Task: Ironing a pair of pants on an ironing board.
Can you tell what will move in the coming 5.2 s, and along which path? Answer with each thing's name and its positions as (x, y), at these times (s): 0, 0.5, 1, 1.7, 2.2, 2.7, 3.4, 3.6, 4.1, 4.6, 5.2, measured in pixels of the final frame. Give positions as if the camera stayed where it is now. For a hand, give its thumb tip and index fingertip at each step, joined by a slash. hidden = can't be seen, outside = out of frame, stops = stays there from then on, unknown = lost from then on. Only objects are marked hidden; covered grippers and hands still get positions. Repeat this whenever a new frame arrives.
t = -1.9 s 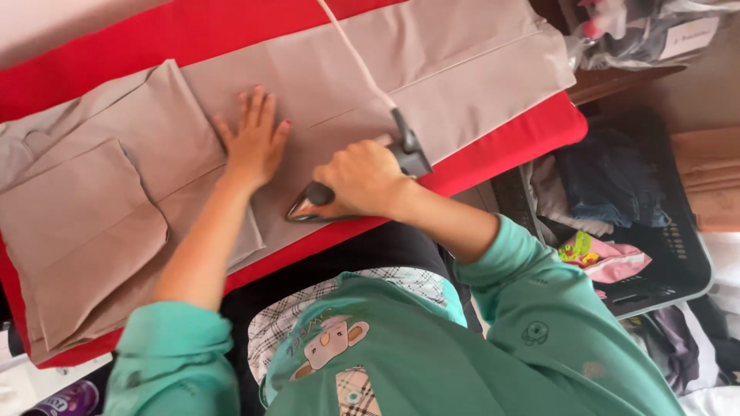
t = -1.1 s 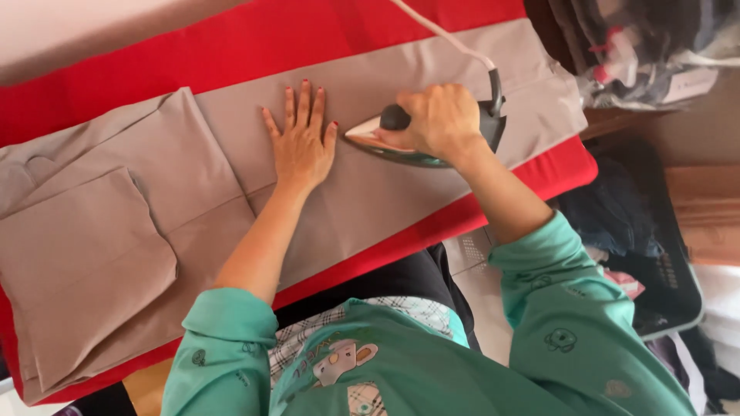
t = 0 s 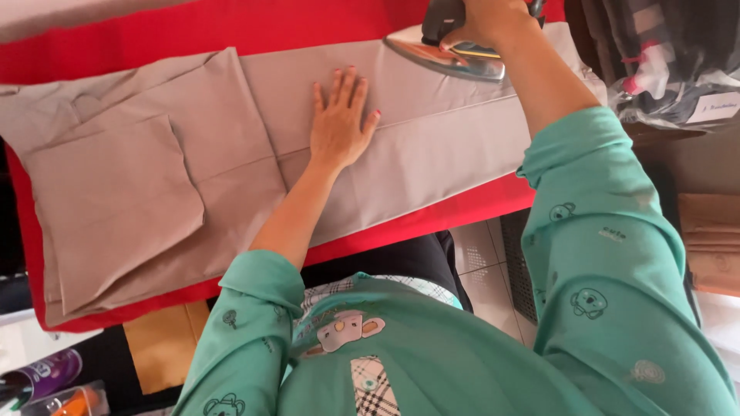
black and silver corded iron: (457, 49) (447, 120) (368, 142) (347, 96) (404, 186) (384, 177) (295, 197) (282, 239) (470, 130) (303, 224) (462, 151)
taupe pants: (321, 144) (321, 144) (321, 144) (321, 144) (321, 144) (315, 136) (314, 141) (313, 141) (306, 136) (315, 140) (305, 127)
left hand: (375, 111)/(359, 78) (401, 239)/(408, 210) (367, 251)/(365, 235) (367, 246)/(360, 232) (314, 234)/(308, 204) (172, 176)/(146, 160) (167, 188)/(142, 173) (165, 188)/(141, 173) (162, 191)/(138, 177) (166, 194)/(144, 182) (344, 238)/(327, 195)
right hand: (445, 52)/(456, 15) (415, 129)/(433, 96) (326, 141)/(363, 121) (310, 70)/(332, 54) (360, 209)/(394, 174) (329, 194)/(368, 163) (249, 237)/(269, 196) (234, 281)/(263, 240) (441, 135)/(465, 112) (264, 261)/(286, 217) (418, 154)/(457, 137)

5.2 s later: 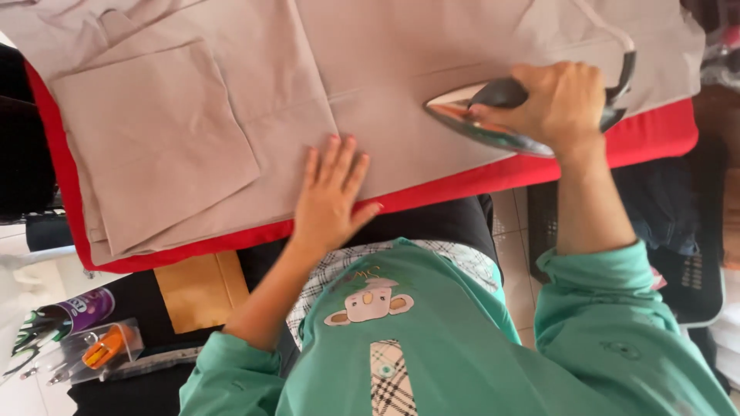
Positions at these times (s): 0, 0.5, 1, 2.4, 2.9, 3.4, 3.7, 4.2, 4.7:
black and silver corded iron: (523, 116) (401, 46) outside outside (428, 54) (532, 87) (501, 16) outside (432, 4)
left hand: (377, 203)/(363, 153) (380, 204)/(372, 166) (377, 206)/(355, 163) (400, 175)/(383, 129) (370, 181)/(339, 140) (449, 142)/(417, 83) (457, 156)/(434, 96) (458, 157)/(438, 105) (457, 154)/(441, 118)
right hand: (470, 115)/(519, 99) (343, 35)/(389, 17) (348, 8)/outside outside (390, 92)/(399, 58) (461, 75)/(521, 70) (443, 4)/outside (453, 6)/outside (379, 13)/outside

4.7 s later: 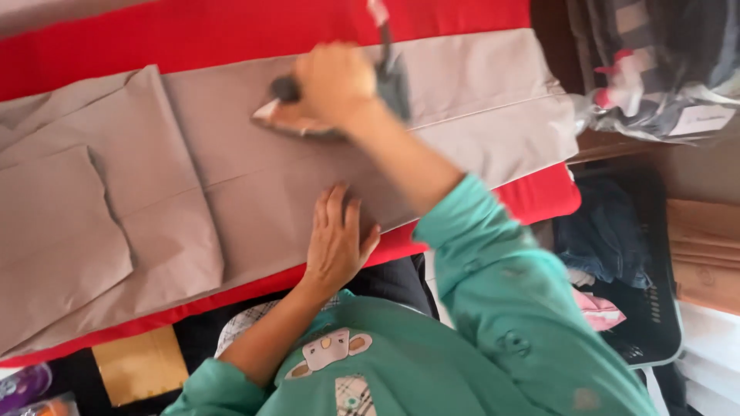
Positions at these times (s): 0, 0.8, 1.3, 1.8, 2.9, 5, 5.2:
black and silver corded iron: (333, 104) (393, 71) (399, 79) (331, 133) (360, 144) (379, 205) (473, 169)
left hand: (377, 229)/(356, 199) (372, 227)/(357, 201) (373, 229)/(358, 203) (371, 230)/(362, 206) (333, 239)/(300, 204) unknown
right hand: (285, 116)/(322, 86) (354, 87)/(380, 53) (356, 101)/(378, 62) (270, 151)/(314, 123) (320, 172)/(332, 137) (324, 233)/(357, 197) (432, 187)/(458, 157)

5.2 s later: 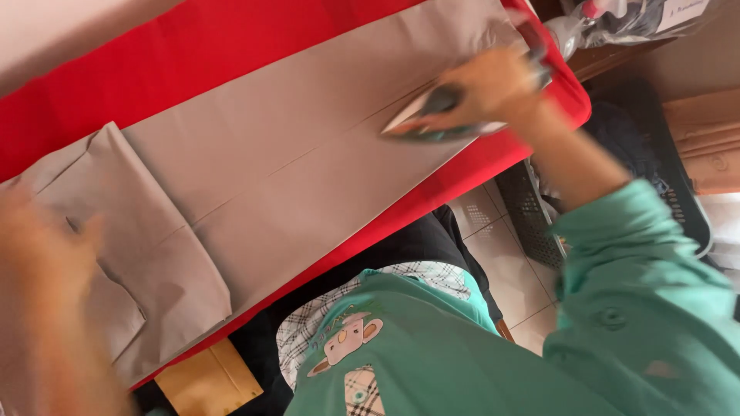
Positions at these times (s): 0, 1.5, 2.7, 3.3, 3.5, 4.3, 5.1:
black and silver corded iron: (465, 104) (405, 23) (371, 47) (227, 105) (161, 83) (240, 195) (324, 184)
right hand: (425, 134)/(447, 96) (376, 49)/(396, 14) (347, 84)/(357, 45) (188, 136)/(207, 97) (108, 111)/(130, 73) (210, 240)/(230, 191) (277, 193)/(319, 164)

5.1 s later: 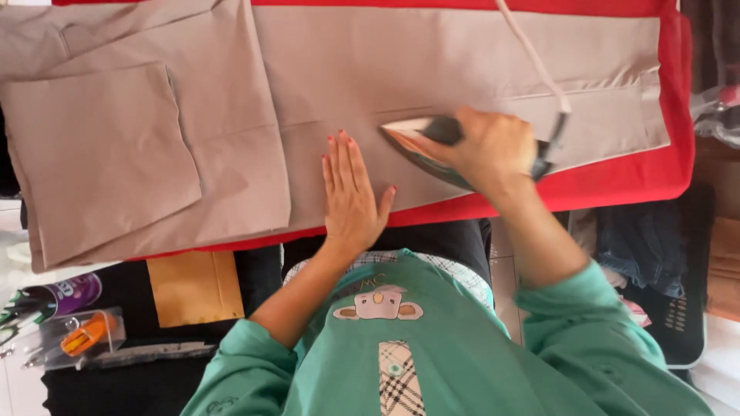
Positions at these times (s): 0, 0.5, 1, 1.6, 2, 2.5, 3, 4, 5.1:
black and silver corded iron: (465, 150) (380, 32) (418, 71) (518, 170) (475, 83) (497, 4) (463, 142) (488, 144) (459, 112)
left hand: (391, 187)/(349, 140) (391, 198)/(363, 147) (373, 194)/(320, 152) (418, 145)/(386, 96) (418, 152)/(391, 103) (415, 150)/(379, 97) (392, 125)/(343, 80) (416, 151)/(397, 111) (439, 177)/(441, 169)
right hand: (416, 141)/(467, 130) (328, 24)/outside (391, 102)/(402, 63) (466, 183)/(500, 165) (433, 69)/(475, 62) (459, 7)/outside (417, 157)/(444, 135) (442, 160)/(474, 133) (406, 125)/(444, 99)

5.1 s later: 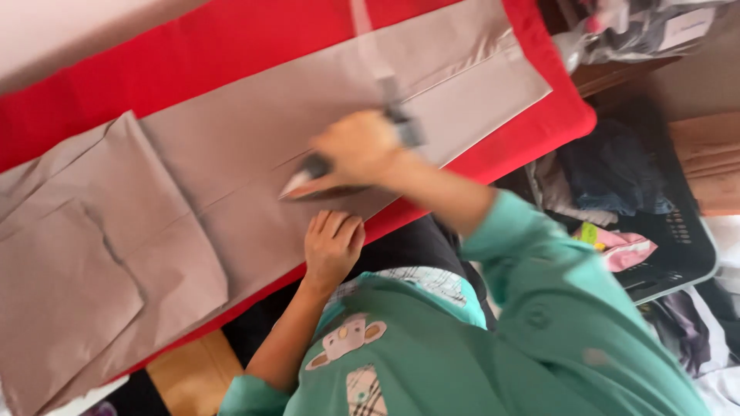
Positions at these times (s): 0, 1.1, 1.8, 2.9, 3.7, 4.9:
black and silver corded iron: (353, 162) (396, 76) (172, 94) (237, 286) (280, 176) (374, 225)
taupe pants: (249, 184) (249, 184) (249, 184) (214, 210) (225, 204) (225, 204)
left hand: (360, 225)/(358, 219) (371, 224)/(349, 190) (351, 242)/(344, 216) (106, 293)/(73, 280) (228, 246)/(171, 224) (297, 227)/(232, 202)
right hand: (304, 194)/(335, 153) (365, 106)/(381, 65) (105, 116)/(135, 86) (203, 337)/(225, 287) (231, 193)/(267, 162) (334, 253)/(362, 220)

